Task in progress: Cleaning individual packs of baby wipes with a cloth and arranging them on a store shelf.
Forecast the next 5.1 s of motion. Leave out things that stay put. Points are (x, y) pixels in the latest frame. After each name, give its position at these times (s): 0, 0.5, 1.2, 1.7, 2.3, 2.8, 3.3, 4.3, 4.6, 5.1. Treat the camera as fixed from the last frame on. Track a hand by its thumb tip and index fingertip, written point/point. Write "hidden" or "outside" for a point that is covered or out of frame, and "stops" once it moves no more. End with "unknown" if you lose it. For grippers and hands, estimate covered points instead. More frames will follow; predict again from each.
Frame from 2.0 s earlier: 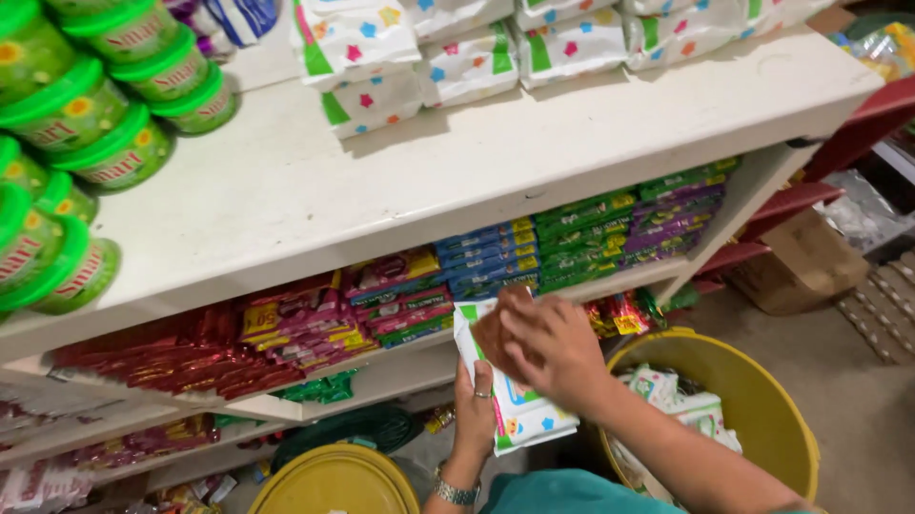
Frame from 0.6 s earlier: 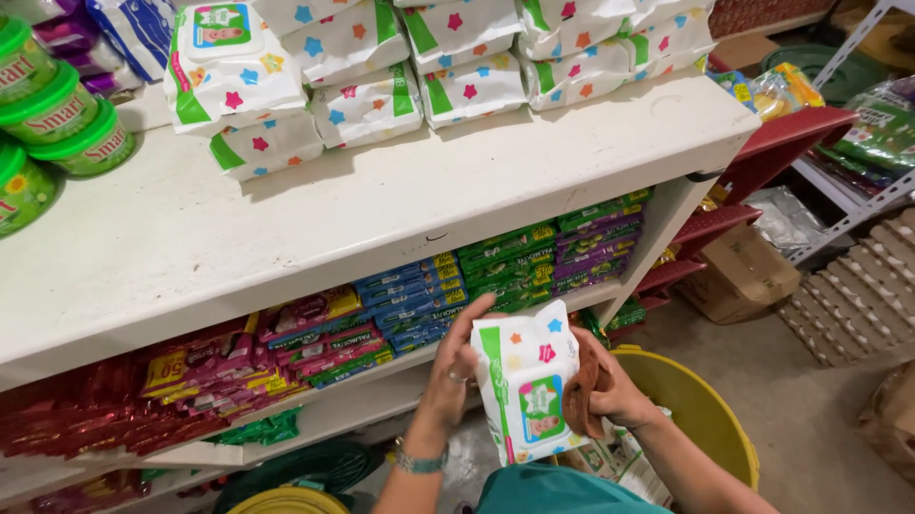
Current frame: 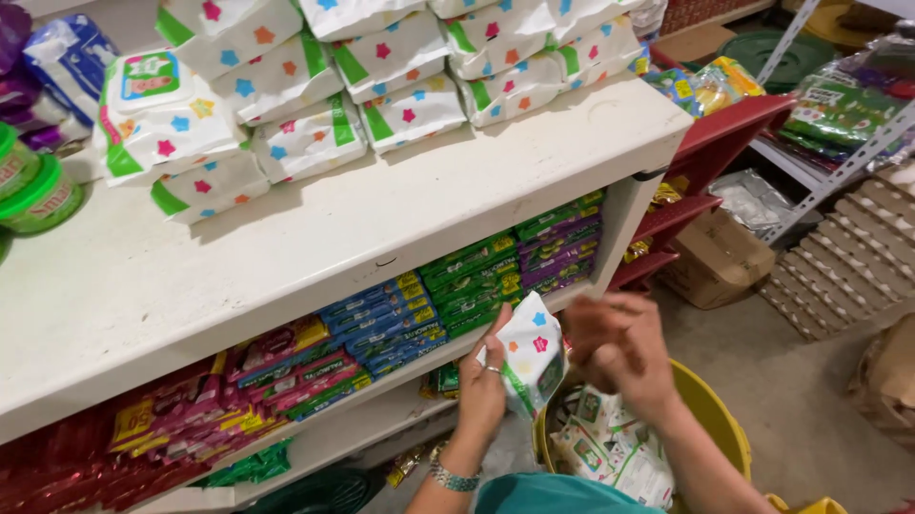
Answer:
brown cleaning cloth: (589, 331) (550, 343) (583, 361) (566, 372) (558, 341) (577, 439) (544, 393) (514, 393) (513, 300) (550, 372)
white star-print baby wipes pack: (526, 354) (552, 355) (530, 358) (511, 372) (545, 408) (551, 358) (508, 343) (504, 338) (528, 373) (481, 351)
left hand: (497, 339)/(510, 310) (534, 338)/(543, 311) (474, 330)/(500, 337) (450, 323)/(478, 331) (480, 334)/(503, 350) (477, 293)/(486, 293) (490, 348)/(481, 324) (484, 384)/(534, 354) (485, 371)/(502, 342) (447, 362)/(477, 329)
right hand: (588, 354)/(569, 331) (558, 358)/(561, 347) (589, 362)/(578, 345) (570, 378)/(575, 373) (563, 346)/(552, 335) (575, 376)/(565, 354) (558, 401)/(538, 368) (515, 412)/(514, 400) (526, 312)/(527, 299) (556, 388)/(569, 368)

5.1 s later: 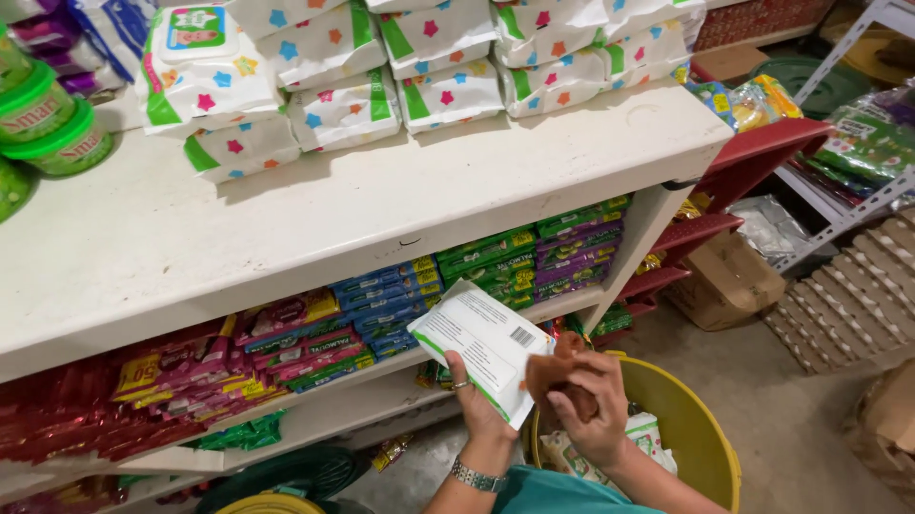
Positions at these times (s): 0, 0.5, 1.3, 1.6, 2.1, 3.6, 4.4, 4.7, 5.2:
brown cleaning cloth: (552, 377) (535, 352) (576, 392) (585, 393) (601, 392) (530, 355) (571, 363) (591, 353) (533, 327)
white star-print baby wipes pack: (483, 350) (480, 354) (519, 356) (533, 356) (562, 374) (529, 362) (532, 381) (532, 372) (522, 382)
left hand: (449, 358)/(481, 328) (454, 358)/(490, 337) (480, 338)/(512, 329) (492, 358)/(456, 318) (553, 386)/(560, 373) (504, 346)/(521, 341) (522, 366)/(527, 336) (550, 411)/(493, 324) (490, 365)/(504, 343)
right hand: (557, 394)/(572, 375) (548, 359)/(546, 353) (567, 404)/(566, 319) (557, 408)/(563, 343) (579, 397)/(565, 348) (546, 375)/(538, 360) (569, 353)/(563, 345) (585, 305)/(572, 319) (538, 349)/(533, 310)

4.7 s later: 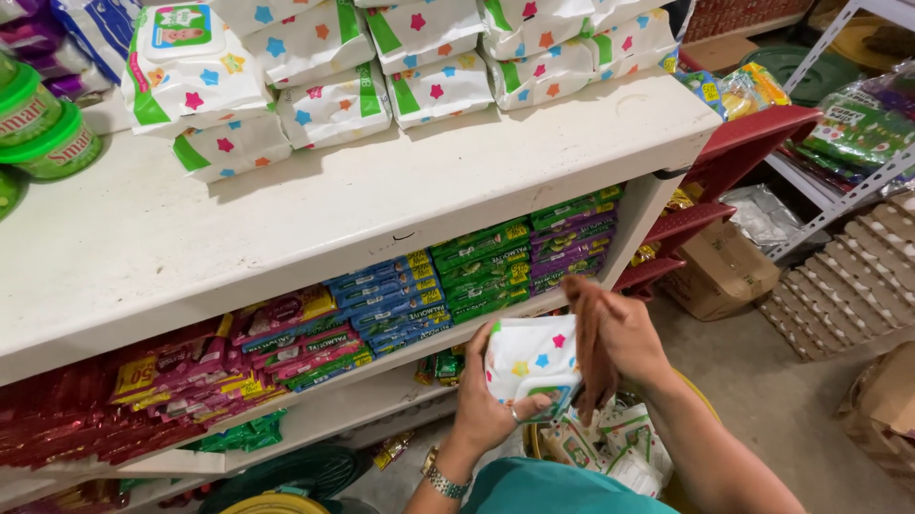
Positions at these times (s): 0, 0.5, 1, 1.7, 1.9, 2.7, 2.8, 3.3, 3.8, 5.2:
brown cleaning cloth: (590, 347) (533, 321) (532, 335) (568, 389) (548, 397) (524, 401) (526, 393) (586, 339) (581, 360) (251, 133)
white star-print baby wipes pack: (532, 366) (521, 376) (523, 373) (498, 354) (509, 346) (514, 345) (518, 341) (534, 363) (516, 349) (120, 58)
left hand: (550, 405)/(493, 319) (490, 359)/(504, 339) (493, 348)/(522, 342) (458, 334)/(492, 324) (474, 334)/(504, 332) (479, 335)/(521, 327) (480, 336)/(528, 325) (494, 342)/(534, 333) (494, 343)/(516, 331) (143, 66)/(2, 4)
right hand: (585, 299)/(571, 313) (537, 343)/(533, 304) (546, 364)/(543, 344) (593, 397)/(581, 387) (564, 414)/(558, 396) (545, 418)/(538, 404) (548, 407)/(541, 391) (578, 368)/(583, 357) (596, 370)/(600, 355) (203, 63)/(208, 46)

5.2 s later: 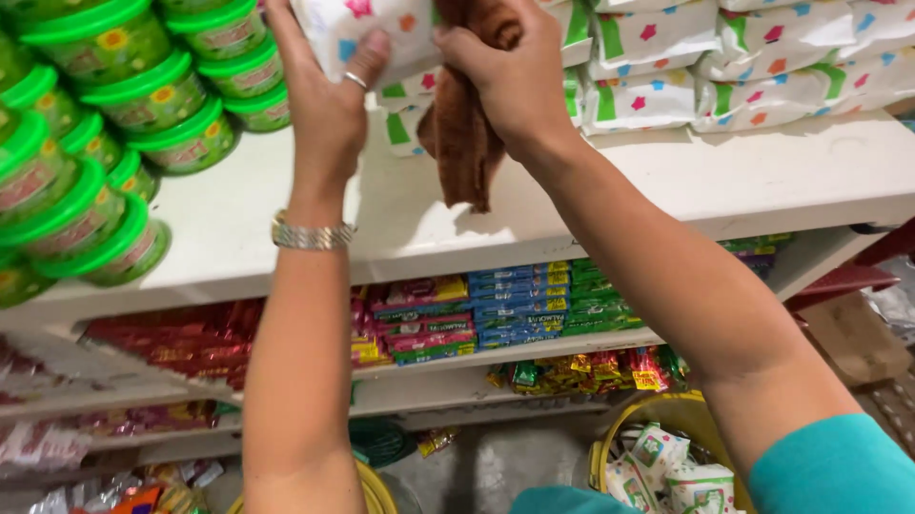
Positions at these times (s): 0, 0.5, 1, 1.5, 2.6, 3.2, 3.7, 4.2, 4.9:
brown cleaning cloth: (465, 114) (566, 144) (768, 280) (886, 468) outside (693, 484) (701, 420) (648, 447) (566, 402)
white star-print baby wipes pack: (375, 31) outside outside hidden hidden hidden hidden outside outside
white star-print baby wipes pack: hidden hidden hidden (644, 470) (644, 470) (655, 464) (638, 405) (553, 386) (558, 367)
left hand: (384, 41)/outside outside outside (661, 328)/(646, 296) unknown
right hand: (446, 44)/(454, 28) (551, 142)/(547, 85) (788, 260)/(792, 185) outside outside (682, 486)/(682, 483) (668, 448)/(669, 448) (639, 462)/(655, 438) (572, 432)/(567, 406)

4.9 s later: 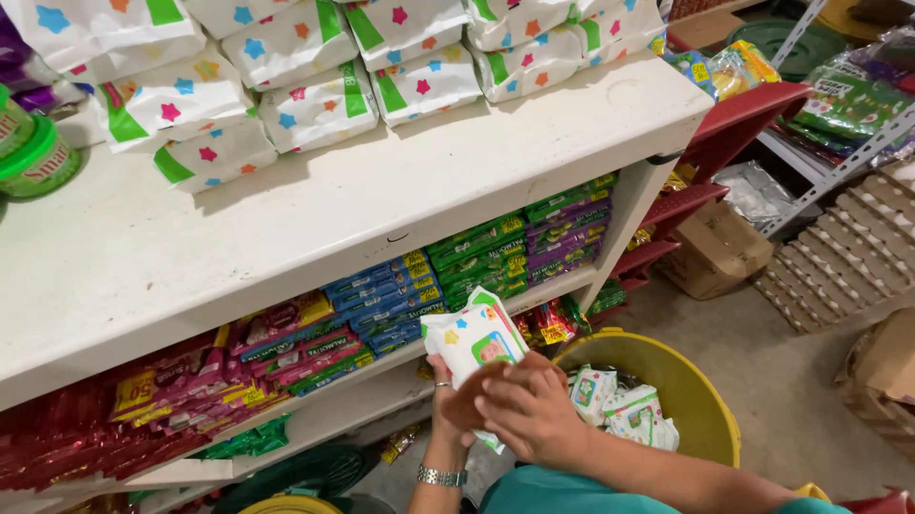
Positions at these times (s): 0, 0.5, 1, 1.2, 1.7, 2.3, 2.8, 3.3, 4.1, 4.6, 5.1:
brown cleaning cloth: (475, 397) (474, 328) (515, 330) (539, 343) (532, 358) (490, 353) (478, 333) (462, 336) (508, 372) (503, 379) (433, 351)
white star-print baby wipes pack: (476, 357) (496, 377) (499, 383) (502, 380) (500, 389) (488, 359) (481, 369) (465, 388) (461, 385) (448, 370) (457, 392)
left hand: (428, 361)/(501, 367) (447, 354)/(478, 338) (446, 377)/(484, 355) (463, 376)/(472, 329) (482, 348)/(491, 332) (456, 351)/(486, 321) (447, 355)/(473, 325) (437, 376)/(456, 345) (374, 364)/(411, 340) (451, 382)/(431, 355) (421, 390)/(445, 362)
right hand: (486, 424)/(476, 401) (490, 339)/(484, 322) (521, 338)/(516, 307) (534, 348)/(518, 315) (528, 359)/(518, 328) (510, 357)/(490, 333) (494, 344)/(488, 331) (470, 344)/(469, 329) (510, 400)/(473, 334) (489, 386)/(488, 329) (447, 375)/(437, 342)

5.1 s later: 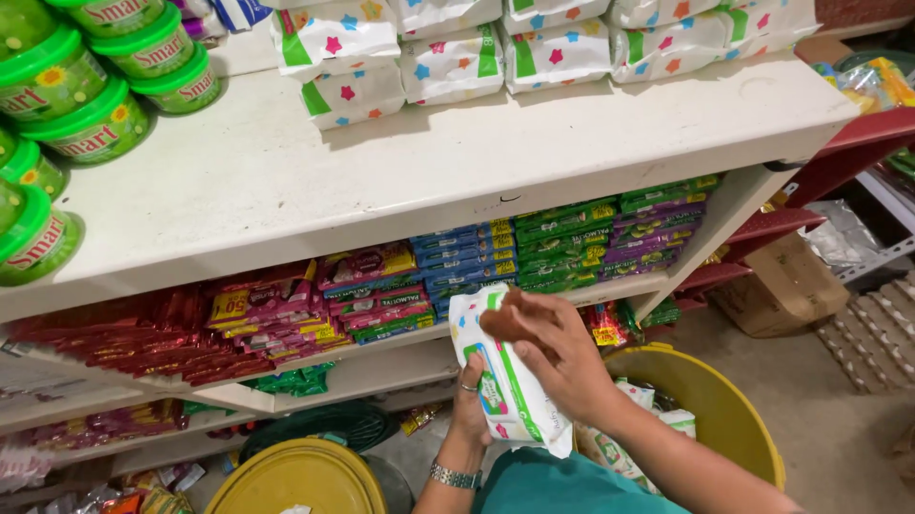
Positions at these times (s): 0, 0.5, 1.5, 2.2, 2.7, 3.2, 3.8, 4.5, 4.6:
brown cleaning cloth: (506, 323) (511, 361) (552, 446) (524, 281) (512, 386) (593, 308) (574, 386) (561, 291) (560, 283)
white star-print baby wipes pack: (508, 371) (508, 367) (536, 349) (533, 370) (505, 340) (555, 372) (529, 340) (531, 371) (531, 375)
left hand: (479, 360)/(503, 340) (470, 348)/(512, 328) (509, 324)/(479, 298) (503, 350)/(525, 329) (471, 335)/(486, 313) (542, 365)/(537, 326) (525, 337)/(490, 301) (513, 347)/(522, 337) (510, 348)/(523, 339)
right hand: (517, 347)/(510, 315) (530, 372)/(513, 346) (585, 326)/(554, 319) (534, 286)/(536, 270) (516, 405)/(515, 390) (606, 298)/(595, 293) (578, 356)/(570, 335) (570, 289)/(568, 270) (567, 284)/(574, 261)

